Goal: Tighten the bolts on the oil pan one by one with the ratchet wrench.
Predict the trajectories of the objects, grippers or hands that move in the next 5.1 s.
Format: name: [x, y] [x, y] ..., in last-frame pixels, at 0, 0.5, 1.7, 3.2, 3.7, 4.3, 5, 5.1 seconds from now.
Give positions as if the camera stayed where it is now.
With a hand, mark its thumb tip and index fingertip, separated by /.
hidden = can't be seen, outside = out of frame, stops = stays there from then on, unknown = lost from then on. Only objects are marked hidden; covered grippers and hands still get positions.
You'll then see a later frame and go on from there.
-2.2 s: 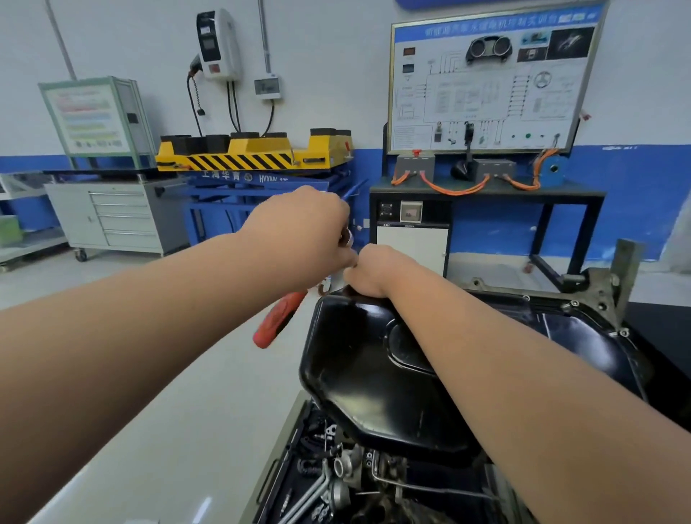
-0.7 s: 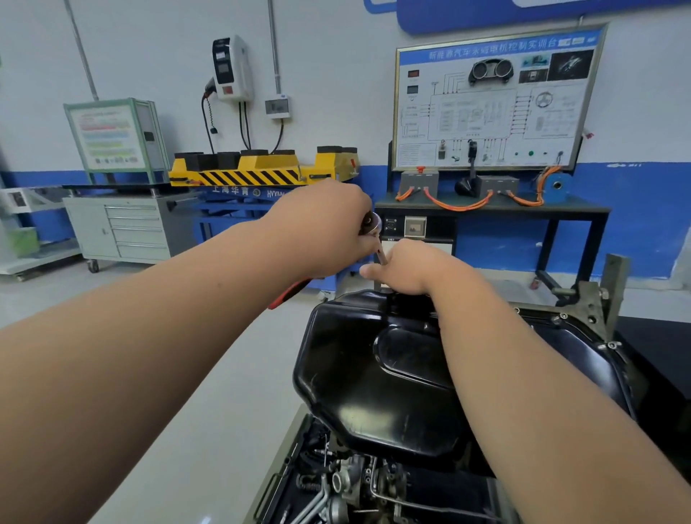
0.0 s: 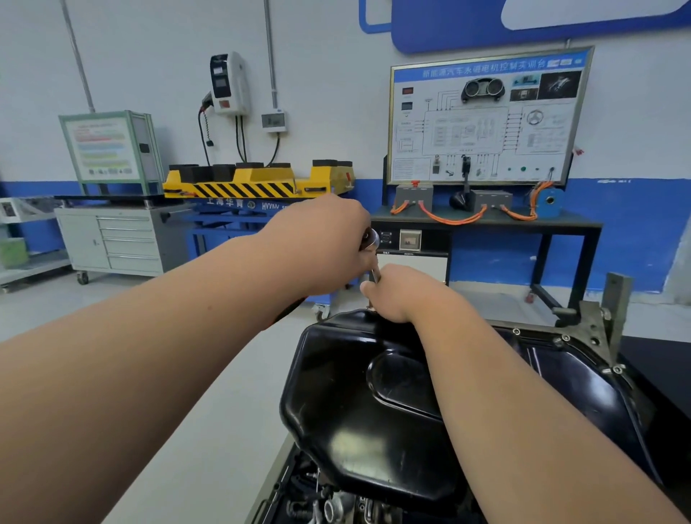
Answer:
red-handled ratchet wrench: [369, 243] [382, 272] [360, 227] [387, 213] [364, 213] [342, 233] [369, 269] [369, 273]
left hand: [373, 242]/[347, 251] [389, 279]/[361, 272] [368, 241]/[392, 239] [360, 236]/[400, 244] [370, 246]/[393, 248] [345, 260]/[372, 258] [360, 251]/[376, 238] [371, 251]/[353, 239]
right hand: [366, 281]/[376, 292] [371, 310]/[382, 318] [375, 298]/[391, 306] [376, 302]/[380, 302] [372, 303]/[386, 305] [370, 301]/[377, 304] [373, 292]/[380, 300] [369, 294]/[384, 300]

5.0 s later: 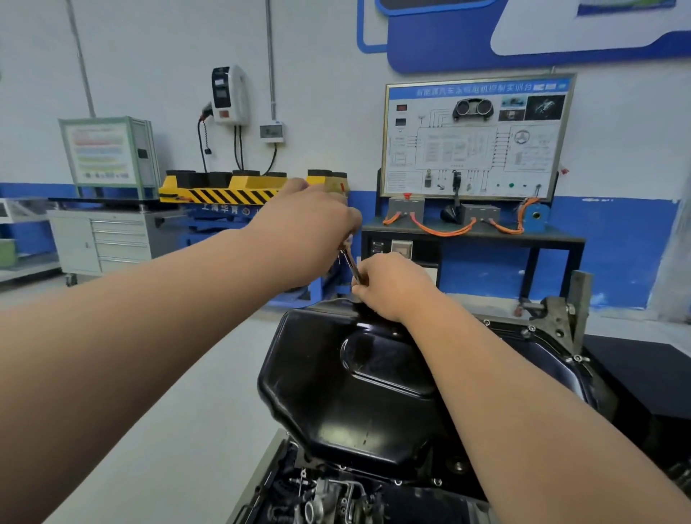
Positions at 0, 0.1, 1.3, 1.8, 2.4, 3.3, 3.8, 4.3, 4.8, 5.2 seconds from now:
red-handled ratchet wrench: [348, 257] [347, 261] [289, 286] [362, 211] [355, 212] [370, 232] [346, 207] [337, 215] [331, 218] [296, 285]
left hand: [338, 237]/[354, 226] [348, 237]/[332, 227] [355, 248]/[309, 243] [359, 240]/[381, 225] [374, 243]/[397, 235] [373, 230]/[372, 221] [367, 236]/[383, 233] [370, 235]/[387, 234] [351, 237]/[367, 233] [365, 245]/[339, 235]

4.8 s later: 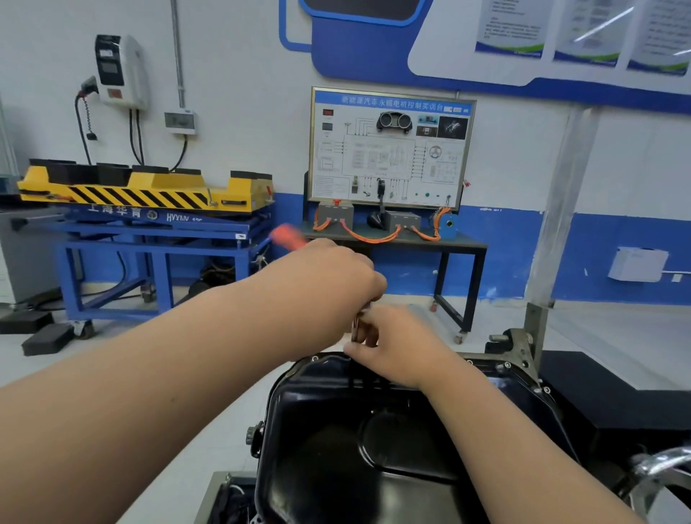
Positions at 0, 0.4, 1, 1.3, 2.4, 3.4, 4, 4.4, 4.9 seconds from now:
red-handled ratchet wrench: [322, 270] [288, 357] [404, 381] [412, 370] [358, 314] [353, 307] [353, 368] [364, 376] [355, 380]
left hand: [357, 300]/[373, 293] [381, 314]/[345, 299] [363, 300]/[346, 323] [341, 257]/[341, 304] [361, 327]/[361, 353] [364, 319]/[366, 336] [359, 319]/[363, 344] [353, 319]/[361, 334] [337, 336]/[343, 348]
right hand: [343, 343]/[357, 344] [340, 341]/[355, 349] [357, 335]/[350, 334] [351, 329]/[364, 308] [364, 296]/[385, 300] [352, 285]/[365, 292] [338, 299]/[385, 300] [335, 302]/[379, 301] [323, 310]/[373, 305]

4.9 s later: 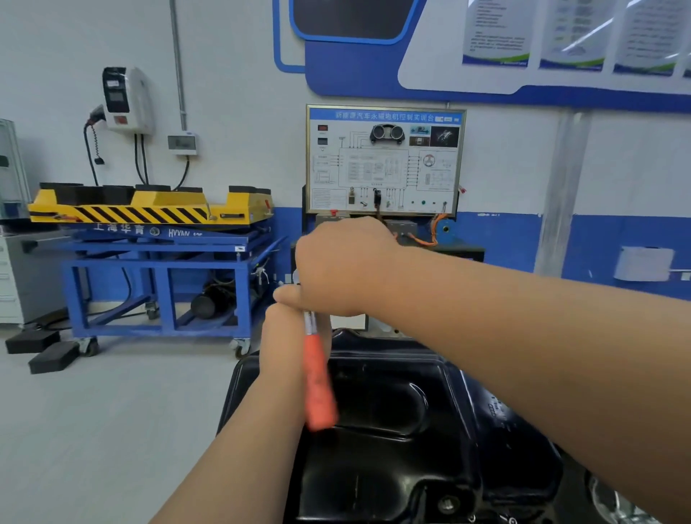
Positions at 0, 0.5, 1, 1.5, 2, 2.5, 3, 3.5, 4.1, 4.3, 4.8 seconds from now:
red-handled ratchet wrench: [313, 348] [352, 335] [369, 313] [370, 319] [315, 279] [387, 334] [337, 240] [354, 257] [346, 250] [381, 252] [373, 249]
left hand: [303, 313]/[306, 322] [315, 294]/[323, 305] [317, 298]/[323, 320] [320, 294]/[321, 320] [330, 291]/[321, 322] [311, 315]/[308, 332] [327, 299]/[317, 332] [319, 306]/[311, 329] [362, 270]/[360, 294] [384, 281]/[380, 292] [380, 284]/[371, 300]
right hand: [277, 278]/[321, 270] [295, 270]/[326, 265] [300, 277]/[329, 268] [294, 274]/[335, 270] [316, 275]/[335, 267] [316, 277]/[330, 273] [328, 258]/[335, 271] [327, 269]/[338, 275] [350, 235]/[371, 243] [376, 249]/[409, 245] [368, 241]/[403, 239]

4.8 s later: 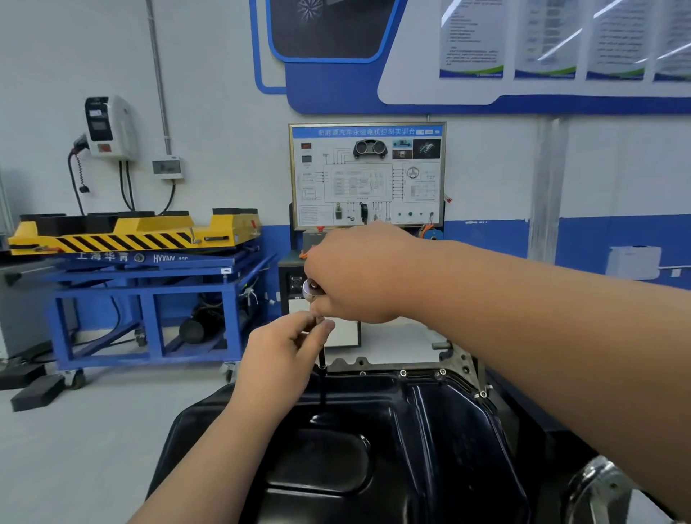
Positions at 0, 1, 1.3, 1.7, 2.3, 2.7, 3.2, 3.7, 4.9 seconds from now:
red-handled ratchet wrench: [313, 291] [303, 368] [321, 304] [319, 299] [306, 301] [312, 302] [317, 296] [315, 300] [383, 355]
left hand: [327, 323]/[320, 341] [327, 323]/[316, 348] [327, 330]/[325, 343] [323, 326]/[321, 348] [321, 321]/[310, 348] [324, 332]/[319, 344] [324, 330]/[322, 347] [325, 331]/[327, 327] [329, 339]/[324, 350]
right hand: [304, 284]/[334, 283] [281, 303]/[327, 303] [320, 288]/[323, 290] [317, 291]/[332, 291] [303, 294]/[319, 297] [306, 311]/[334, 304] [313, 301]/[300, 279] [317, 294]/[297, 276] [301, 323]/[334, 323]

